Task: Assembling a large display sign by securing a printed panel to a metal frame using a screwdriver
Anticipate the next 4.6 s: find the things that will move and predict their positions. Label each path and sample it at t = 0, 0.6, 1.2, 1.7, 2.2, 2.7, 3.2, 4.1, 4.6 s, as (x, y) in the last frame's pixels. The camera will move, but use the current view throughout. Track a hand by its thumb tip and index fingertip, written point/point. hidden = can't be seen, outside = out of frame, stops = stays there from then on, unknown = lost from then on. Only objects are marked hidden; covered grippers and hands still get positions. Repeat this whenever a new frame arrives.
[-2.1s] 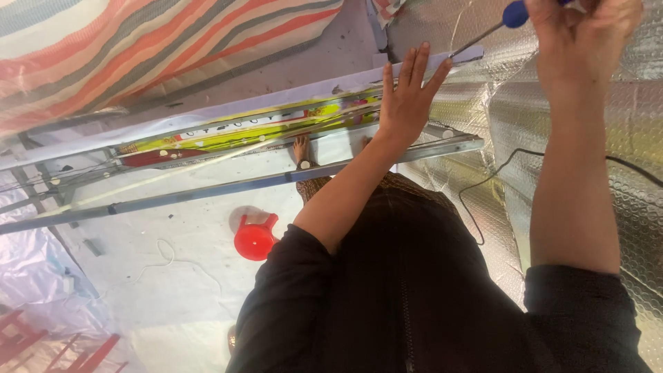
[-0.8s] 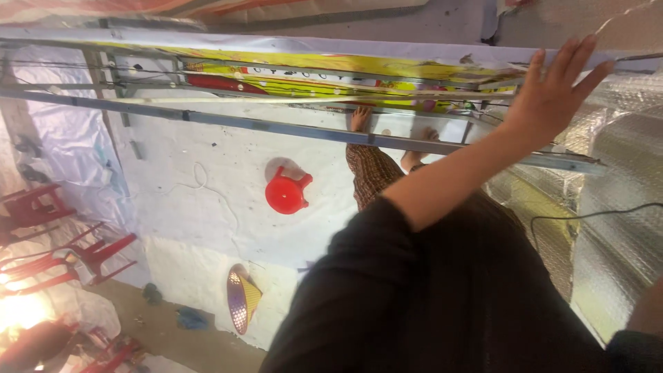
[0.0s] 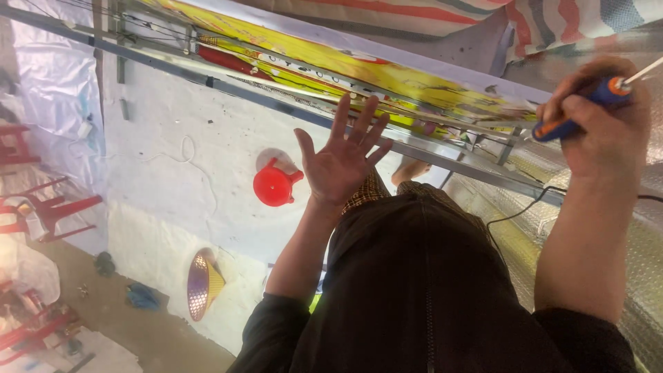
blue and orange screwdriver: (611, 90) (440, 77) (442, 53) (440, 49) (443, 47) (444, 48) (507, 34) (481, 36) (483, 27)
left hand: (295, 126)/(345, 97) (323, 107)/(323, 72) (393, 71)/(400, 44) (399, 63)/(406, 51) (408, 60)/(412, 48) (413, 64)/(416, 46) (399, 81)/(431, 54) (412, 102)/(409, 99) (388, 96)/(395, 89)
right hand: (568, 104)/(595, 63) (421, 98)/(424, 81) (423, 76)/(433, 58) (423, 76)/(431, 55) (431, 68)/(435, 50) (433, 67)/(441, 54) (478, 35)/(494, 18) (470, 16)/outside (466, 4)/outside

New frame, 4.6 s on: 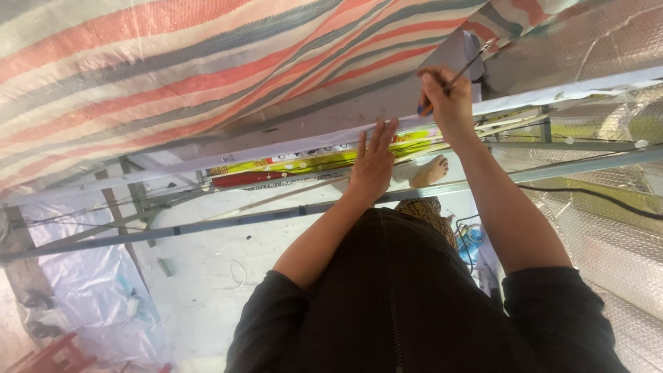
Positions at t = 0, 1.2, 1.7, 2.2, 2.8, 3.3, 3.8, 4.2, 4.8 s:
blue and orange screwdriver: (446, 87) (413, 97) (413, 108) (400, 111) (346, 124) (295, 193) (232, 163) (258, 111) (265, 106)
left hand: (388, 158)/(391, 150) (374, 173)/(377, 159) (371, 179)/(372, 168) (327, 181)/(329, 175) (321, 213)/(315, 193) (281, 207)/(259, 192) (244, 173)/(248, 169) (282, 123)/(288, 118) (286, 121)/(290, 115)
right hand: (425, 76)/(416, 73) (394, 85)/(385, 98) (391, 92)/(381, 104) (379, 96)/(372, 105) (318, 117)/(318, 119) (293, 207)/(289, 187) (257, 170)/(239, 141) (263, 107)/(252, 88) (269, 100)/(260, 80)

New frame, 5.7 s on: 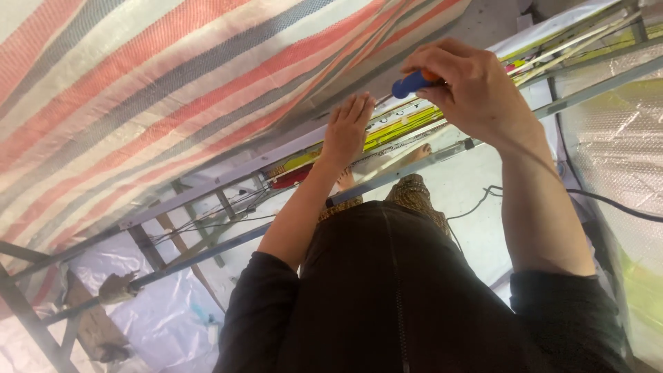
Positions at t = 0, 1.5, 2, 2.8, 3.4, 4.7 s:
left hand: (363, 126)/(370, 97) (364, 127)/(372, 100) (365, 129)/(371, 103) (369, 136)/(370, 118) (369, 136)/(370, 117) (370, 146)/(370, 137)
right hand: (417, 88)/(411, 66) (424, 94)/(422, 63) (418, 97)/(416, 72) (420, 94)/(418, 69) (419, 92)/(425, 69) (417, 95)/(423, 70)

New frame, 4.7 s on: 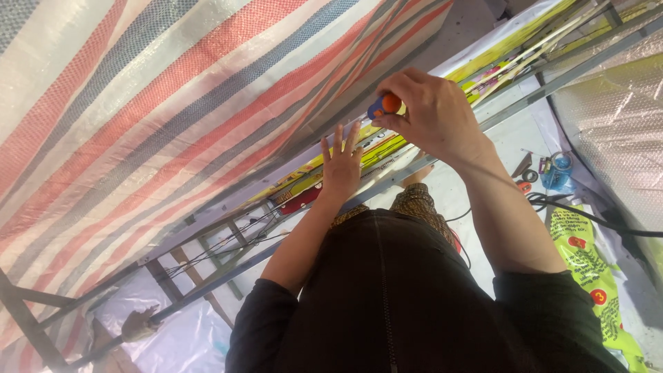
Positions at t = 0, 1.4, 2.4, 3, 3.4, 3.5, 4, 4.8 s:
blue and orange screwdriver: (379, 109) (338, 240) (301, 175) (296, 159) (300, 160) (301, 160) (301, 155) (411, 46)
left hand: (359, 162)/(358, 153) (282, 227)/(282, 221) (258, 125)/(264, 106) (258, 125)/(260, 107) (264, 119)/(262, 99) (264, 117)/(262, 98) (261, 118)/(260, 99) (366, 88)/(372, 82)
right hand: (382, 119)/(382, 96) (356, 258)/(354, 237) (299, 193)/(304, 180) (295, 175)/(304, 151) (296, 178)/(309, 159) (298, 179)/(312, 161) (302, 171)/(314, 162) (398, 47)/(421, 19)

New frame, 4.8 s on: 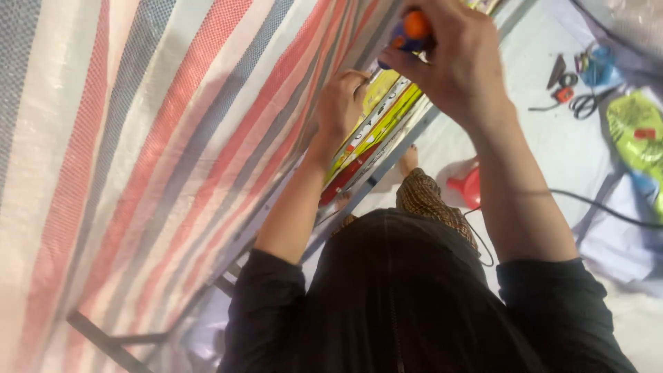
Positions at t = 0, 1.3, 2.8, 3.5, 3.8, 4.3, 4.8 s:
blue and orange screwdriver: (399, 44) (391, 64) (395, 78) (397, 80) (411, 78) (439, 139) (441, 145)
left hand: (363, 87)/(368, 78) (383, 92)/(381, 93) (384, 120)/(361, 82) (384, 128)/(368, 89) (383, 122)/(350, 94) (369, 125)/(347, 91) (394, 112)/(386, 69)
right hand: (384, 47)/(402, 9) (380, 85)/(384, 52) (398, 77)/(386, 63) (407, 83)/(387, 65) (423, 83)/(417, 65) (457, 159)/(475, 147) (444, 174)/(449, 147)

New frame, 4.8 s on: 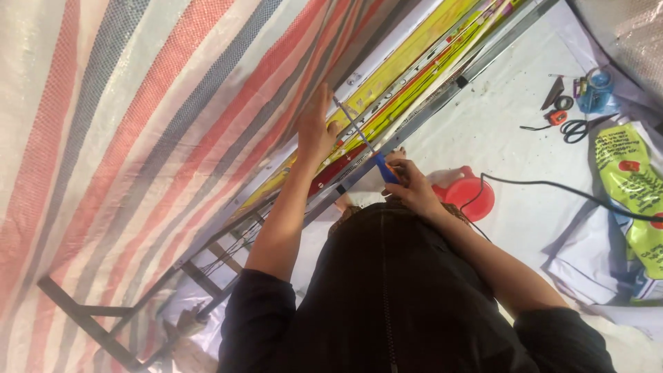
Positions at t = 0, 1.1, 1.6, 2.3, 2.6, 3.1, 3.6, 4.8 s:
blue and orange screwdriver: (379, 159) (365, 44) (357, 38) (356, 36) (357, 51) (363, 56) (363, 57) (384, 39)
left hand: (335, 125)/(322, 83) (343, 90)/(352, 72) (347, 90)/(354, 70) (352, 97)/(356, 74) (360, 109)/(345, 69) (355, 108)/(343, 70) (355, 110)/(344, 73) (368, 126)/(348, 90)
right hand: (381, 187)/(387, 162) (358, 56)/(357, 31) (352, 53)/(348, 26) (347, 52)/(348, 13) (364, 60)/(349, 39) (367, 55)/(351, 34) (369, 60)/(358, 42) (375, 34)/(378, 17)

